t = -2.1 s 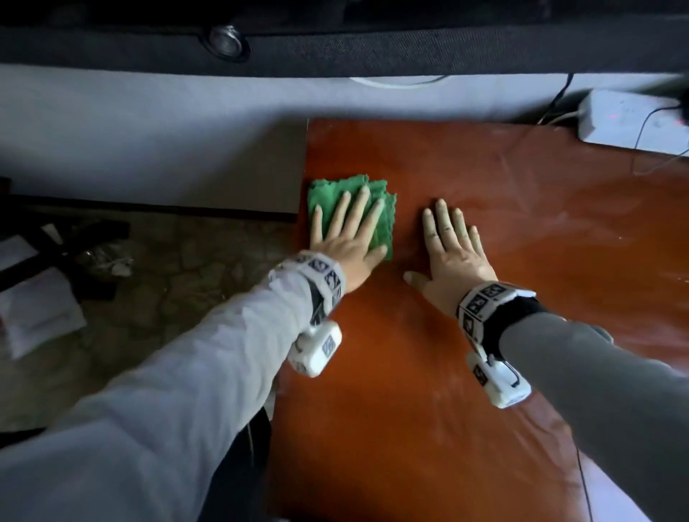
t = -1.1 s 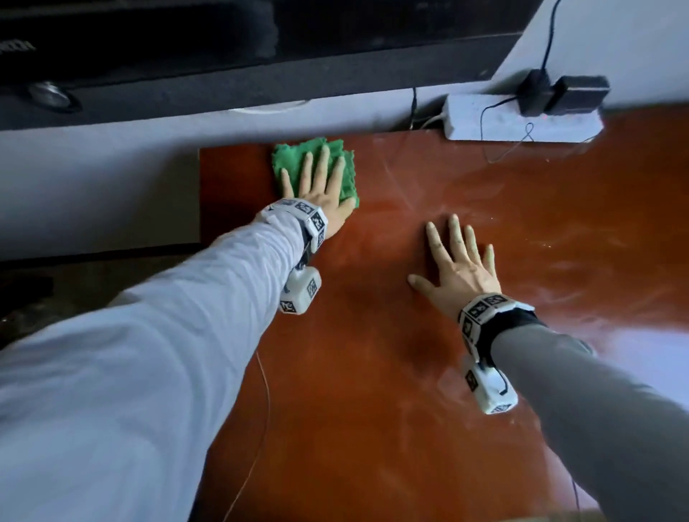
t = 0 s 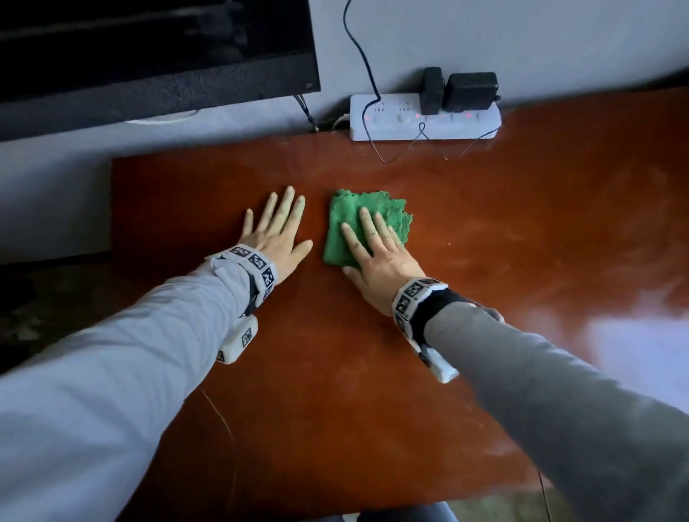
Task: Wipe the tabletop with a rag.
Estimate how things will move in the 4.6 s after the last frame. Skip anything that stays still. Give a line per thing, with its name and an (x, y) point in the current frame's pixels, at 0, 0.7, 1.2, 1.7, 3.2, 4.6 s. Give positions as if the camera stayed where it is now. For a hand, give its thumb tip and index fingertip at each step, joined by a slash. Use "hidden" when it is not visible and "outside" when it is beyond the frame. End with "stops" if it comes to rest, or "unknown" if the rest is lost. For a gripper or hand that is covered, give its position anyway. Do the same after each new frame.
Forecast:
green rag: (366, 227) (405, 225) (406, 223) (601, 257) (414, 422) (657, 344)
left hand: (308, 240)/(300, 196) (298, 279)/(309, 241) (298, 272)/(298, 233) (400, 300)/(387, 252) (373, 369)/(382, 332) (527, 401)/(532, 358)
right hand: (348, 264)/(353, 221) (392, 260)/(397, 220) (390, 258)/(382, 218) (575, 285)/(579, 235) (385, 470)/(370, 417) (633, 374)/(623, 327)

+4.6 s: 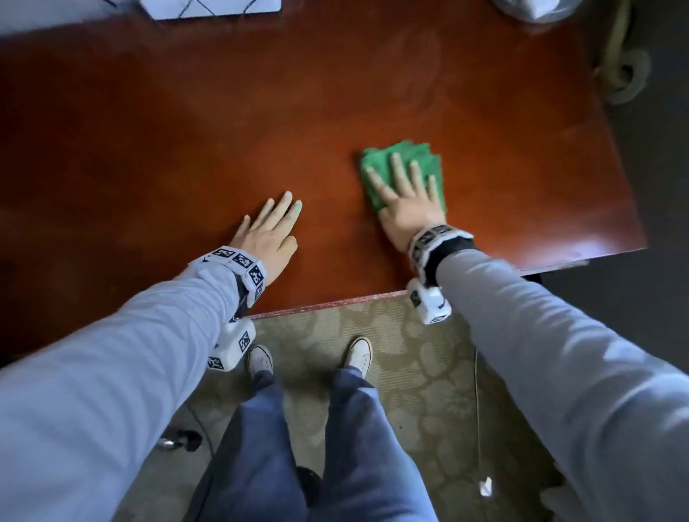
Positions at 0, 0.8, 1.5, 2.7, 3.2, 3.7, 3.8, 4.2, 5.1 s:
green rag: (403, 180) (358, 209) (213, 240) outside outside (50, 25) (22, 32) (62, 35) (113, 29)
left hand: (288, 236)/(298, 201) (128, 297)/(133, 259) (40, 324)/(31, 284) outside outside outside outside outside (34, 129)/(12, 99)
right hand: (388, 211)/(375, 167) (335, 240)/(333, 195) (198, 275)/(191, 229) outside outside (39, 50)/(31, 18) (15, 67)/outside (57, 70)/(43, 33) (98, 53)/(97, 20)

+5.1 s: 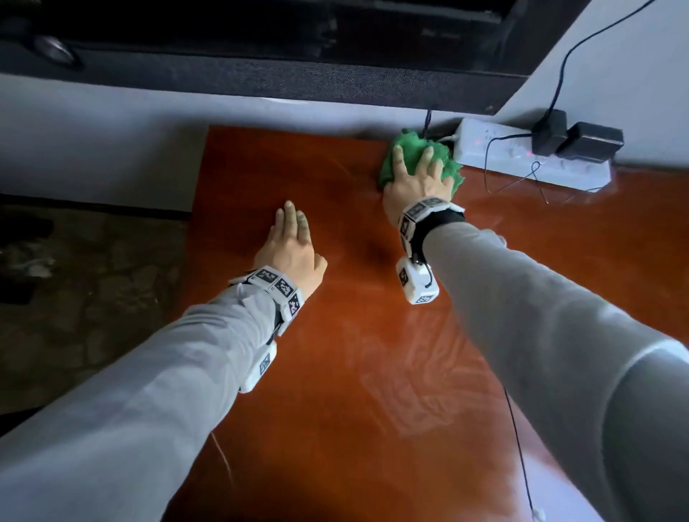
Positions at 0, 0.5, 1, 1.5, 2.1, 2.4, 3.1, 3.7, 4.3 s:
green rag: (421, 165) (421, 207) (477, 261) (414, 294) (500, 215) (609, 244) (641, 185) (643, 177) (664, 224)
left hand: (314, 253)/(296, 211) (297, 252)/(299, 222) (259, 287)/(286, 246) (285, 289)/(284, 248) (421, 266)/(408, 231) (463, 263)/(456, 222) (511, 255)/(513, 216) stops
right hand: (396, 184)/(401, 147) (387, 236)/(386, 196) (437, 285)/(442, 242) (392, 326)/(384, 283) (471, 245)/(467, 203) (575, 267)/(582, 224) (604, 202)/(607, 165) (611, 198)/(612, 159) (638, 259)/(630, 217)

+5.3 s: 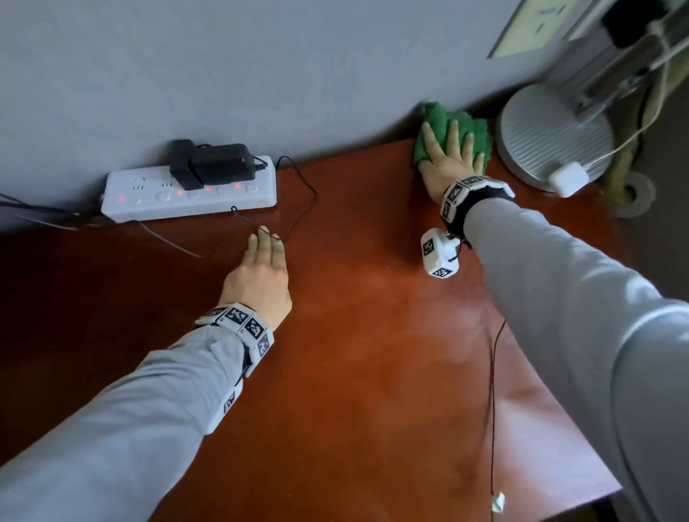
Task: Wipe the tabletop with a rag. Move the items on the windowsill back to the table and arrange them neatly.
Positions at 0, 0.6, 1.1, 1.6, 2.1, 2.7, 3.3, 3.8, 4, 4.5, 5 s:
green rag: (453, 139) (529, 270) (485, 419) outside (356, 456) outside outside outside outside outside hidden
left hand: (272, 282)/(268, 239) (292, 332)/(294, 285) (279, 451)/(298, 394) outside outside outside outside outside outside outside unknown
right hand: (425, 168)/(425, 129) (475, 279)/(485, 237) (437, 397)/(436, 348) outside/(300, 516) (330, 421)/(326, 368) outside outside outside outside outside unknown

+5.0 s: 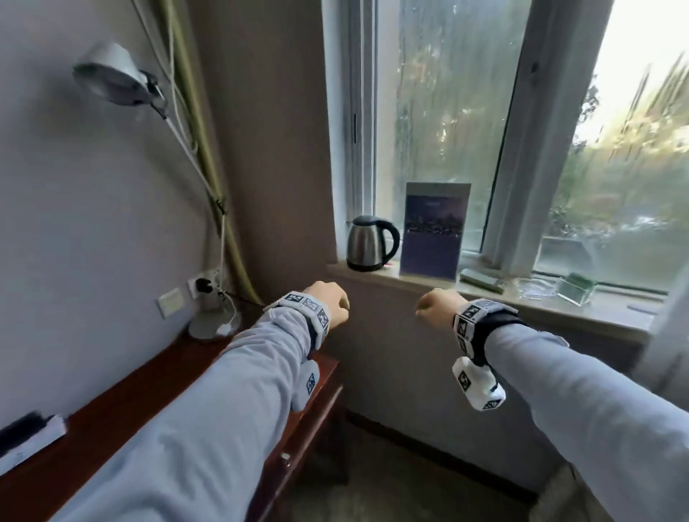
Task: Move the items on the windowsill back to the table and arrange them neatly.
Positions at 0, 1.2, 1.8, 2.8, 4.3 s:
steel kettle with black handle: (368, 243) (368, 243) (368, 247) (368, 247) (261, 323)
left hand: (344, 314)/(351, 314) (408, 219)/(405, 217) (365, 233)/(359, 237) (379, 231)/(351, 224) (253, 307)/(234, 300)
right hand: (419, 313)/(418, 315) (452, 237)/(454, 242) (397, 235)/(402, 240) (396, 234)/(402, 232) (286, 296)/(289, 291)

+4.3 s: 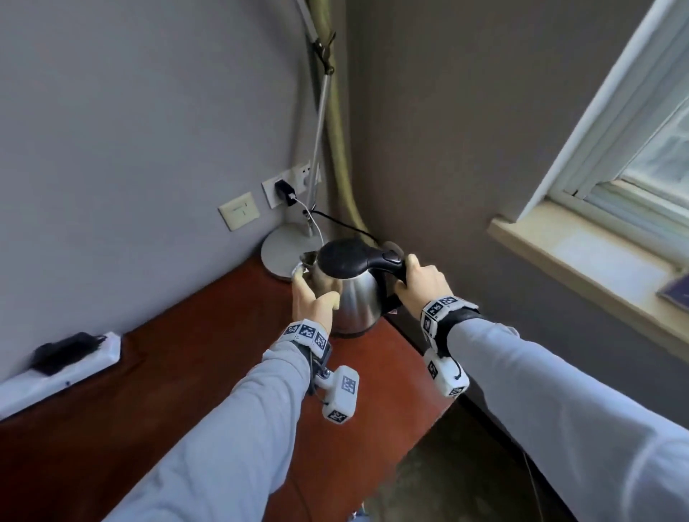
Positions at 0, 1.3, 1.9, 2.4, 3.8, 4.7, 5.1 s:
steel kettle with black handle: (349, 285) (323, 273) (341, 282) stops
purple cityscape display stand: (677, 291) (677, 291) (677, 291) (677, 291) outside (573, 370) (273, 378)
white remote control: outside outside outside outside outside (666, 493) (391, 444)
left hand: (338, 304)/(312, 266) (318, 294)/(295, 263) (497, 337)/(490, 328) outside outside outside (207, 347)/(201, 347)
right hand: (401, 282)/(407, 269) (370, 280)/(377, 264) (593, 342)/(582, 340) outside outside outside/(683, 492) (398, 466)/(404, 434)

